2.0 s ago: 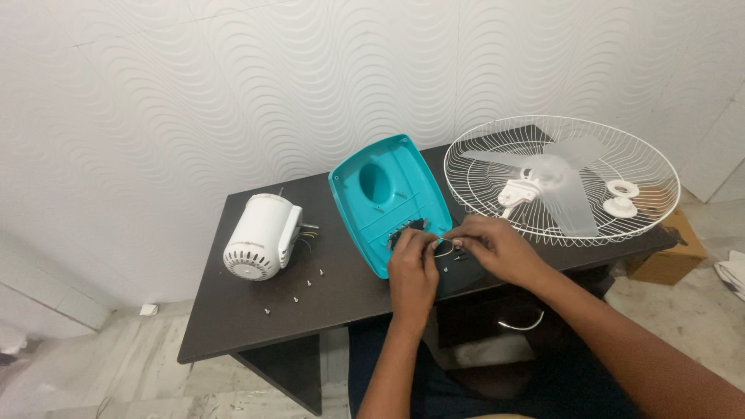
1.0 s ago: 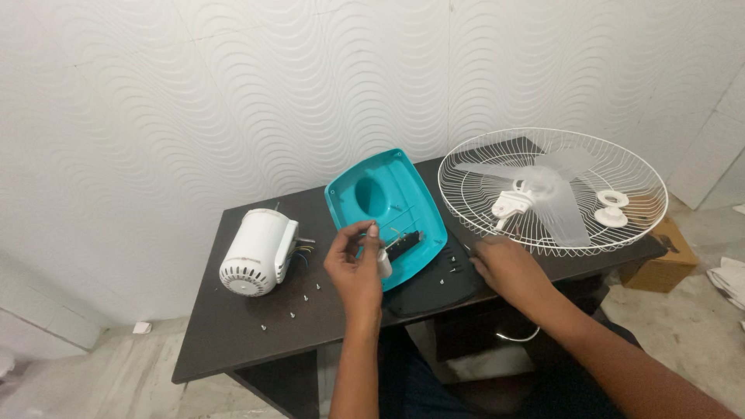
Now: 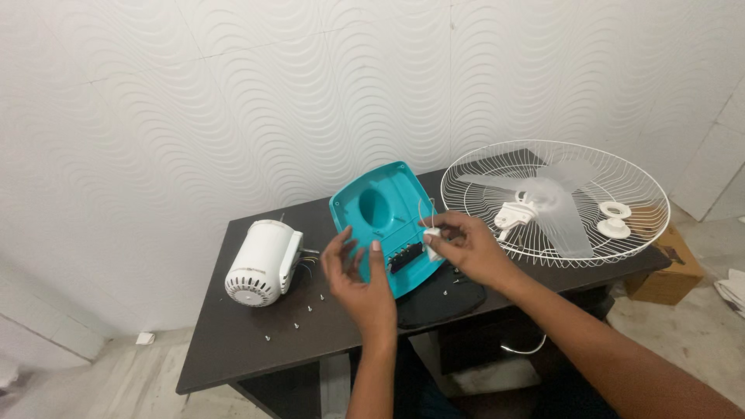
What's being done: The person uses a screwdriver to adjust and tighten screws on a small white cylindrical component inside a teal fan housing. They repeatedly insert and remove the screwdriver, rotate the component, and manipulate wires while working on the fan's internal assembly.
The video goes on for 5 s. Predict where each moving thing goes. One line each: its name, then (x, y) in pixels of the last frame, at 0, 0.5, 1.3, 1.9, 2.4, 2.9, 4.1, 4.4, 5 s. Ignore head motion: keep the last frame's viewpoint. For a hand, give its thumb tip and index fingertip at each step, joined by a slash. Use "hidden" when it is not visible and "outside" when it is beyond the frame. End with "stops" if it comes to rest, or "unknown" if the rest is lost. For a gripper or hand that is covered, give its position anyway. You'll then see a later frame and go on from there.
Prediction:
white cylindrical capacitor with wires: (433, 243) (451, 253) (432, 272) (426, 273) (450, 291) (448, 288) hidden hidden hidden
left hand: (377, 244)/(353, 229) (408, 268)/(393, 253) (402, 251)/(408, 250) (401, 264)/(405, 263) (402, 265)/(382, 243) (399, 262)/(387, 251) (403, 262)/(397, 259) (398, 257)/(391, 254) (414, 258)/(408, 255)
right hand: (426, 240)/(421, 225) (442, 261)/(421, 243) (420, 276)/(407, 252) (434, 233)/(426, 230) (417, 256)/(418, 253) (415, 253)/(414, 247) (414, 262)/(407, 251) (417, 261)/(417, 253) (421, 258)/(420, 252)

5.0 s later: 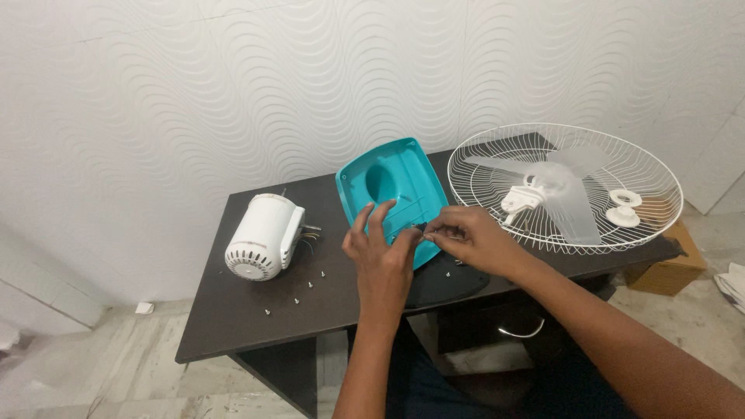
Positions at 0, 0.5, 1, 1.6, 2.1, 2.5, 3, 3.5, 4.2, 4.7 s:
left hand: (422, 240)/(415, 237) (418, 236)/(417, 234) (406, 221)/(411, 244) (423, 237)/(417, 238) (398, 240)/(341, 217) (403, 244)/(354, 217) stops
right hand: (429, 241)/(427, 234) (434, 242)/(424, 232) (433, 241)/(431, 233) (437, 240)/(430, 232) (433, 234)/(430, 226) (419, 236)/(421, 230) (419, 237)/(421, 230) (418, 237)/(421, 231) (422, 236)/(415, 226) (425, 237)/(423, 230)

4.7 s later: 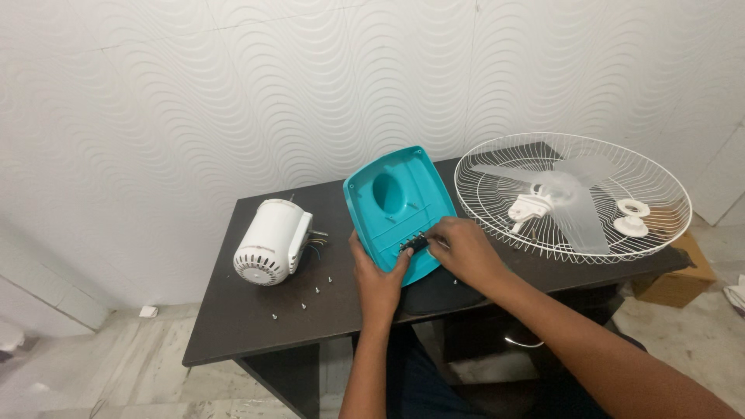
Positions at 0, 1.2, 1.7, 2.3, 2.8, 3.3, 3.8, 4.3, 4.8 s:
white cylindrical capacitor with wires: hidden hidden hidden hidden hidden (453, 271) (430, 269) (407, 238) (403, 217)
left hand: (411, 250)/(362, 223) (410, 251)/(362, 224) (411, 250)/(361, 224) (412, 249)/(346, 219) (411, 239)/(417, 234) (473, 276)/(446, 276) (437, 273)/(424, 271) (404, 239)/(396, 236) (406, 225)/(391, 213)
right hand: (431, 244)/(429, 237) (439, 240)/(436, 231) (436, 242)/(434, 233) (432, 240)/(429, 226) (434, 238)/(429, 227) (434, 242)/(430, 229) (430, 236)/(427, 231) (441, 228)/(425, 229) (441, 232)/(426, 230)

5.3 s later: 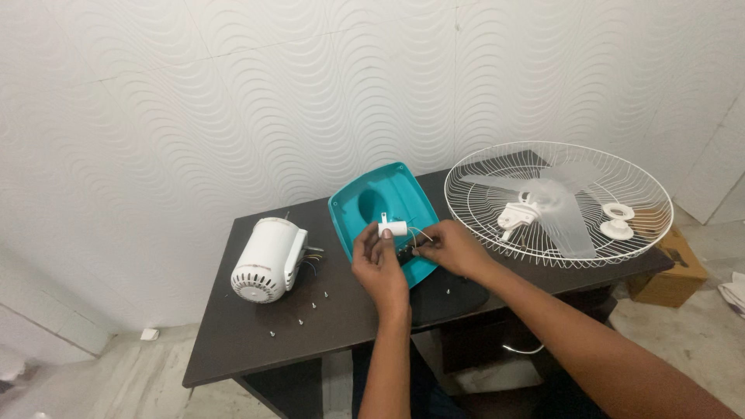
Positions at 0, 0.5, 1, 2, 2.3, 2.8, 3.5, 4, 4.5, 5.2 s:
small metal screw: hidden hidden hidden (442, 234) (423, 220) (415, 214) (402, 222) (397, 221) stops
left hand: (386, 231)/(378, 225) (392, 232)/(385, 221) (398, 234)/(389, 226) (398, 237)/(387, 230) (399, 235)/(391, 237) (397, 236)/(391, 241) (395, 237)/(386, 228) (397, 234)/(389, 224) (411, 237)/(395, 229) (406, 239)/(390, 231)
right hand: (417, 255)/(415, 245) (415, 259)/(405, 247) (448, 249)/(441, 238) (446, 237)/(449, 231) (427, 219)/(428, 214) (416, 212)/(417, 210) (406, 225)/(403, 218) (402, 224)/(399, 218) (402, 223)/(399, 217) (401, 227)/(397, 223)

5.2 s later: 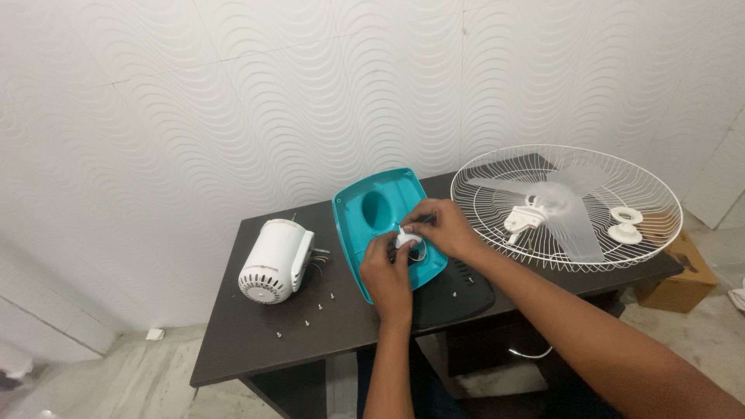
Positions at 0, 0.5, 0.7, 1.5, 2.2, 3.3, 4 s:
left hand: (413, 242)/(397, 233) (414, 241)/(399, 232) (415, 242)/(401, 234) (412, 240)/(398, 221) (416, 237)/(401, 216) (414, 234)/(401, 222) (405, 237)/(393, 219)

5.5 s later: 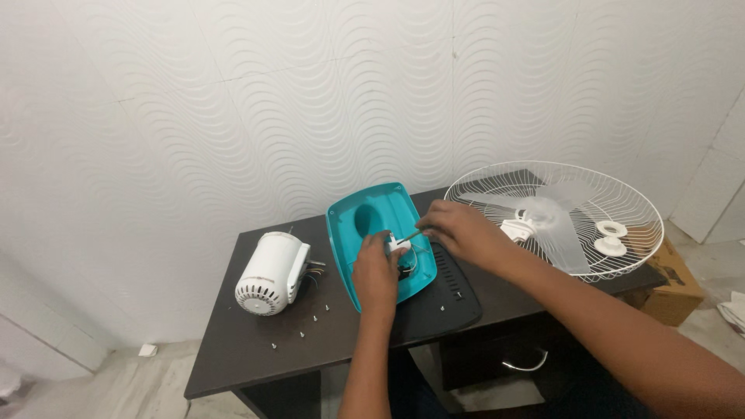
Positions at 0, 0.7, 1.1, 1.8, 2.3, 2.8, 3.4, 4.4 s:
green-handled screwdriver: (421, 233) (400, 227) (398, 228) (396, 231) (396, 234) (399, 231) (398, 234) (418, 233)
right hand: (427, 237)/(418, 227) (417, 234)/(399, 222) (418, 234)/(400, 221) (414, 231)/(409, 226) (402, 237)/(415, 231) (405, 242)/(418, 229) (406, 240)/(411, 230) (417, 240)/(416, 231)

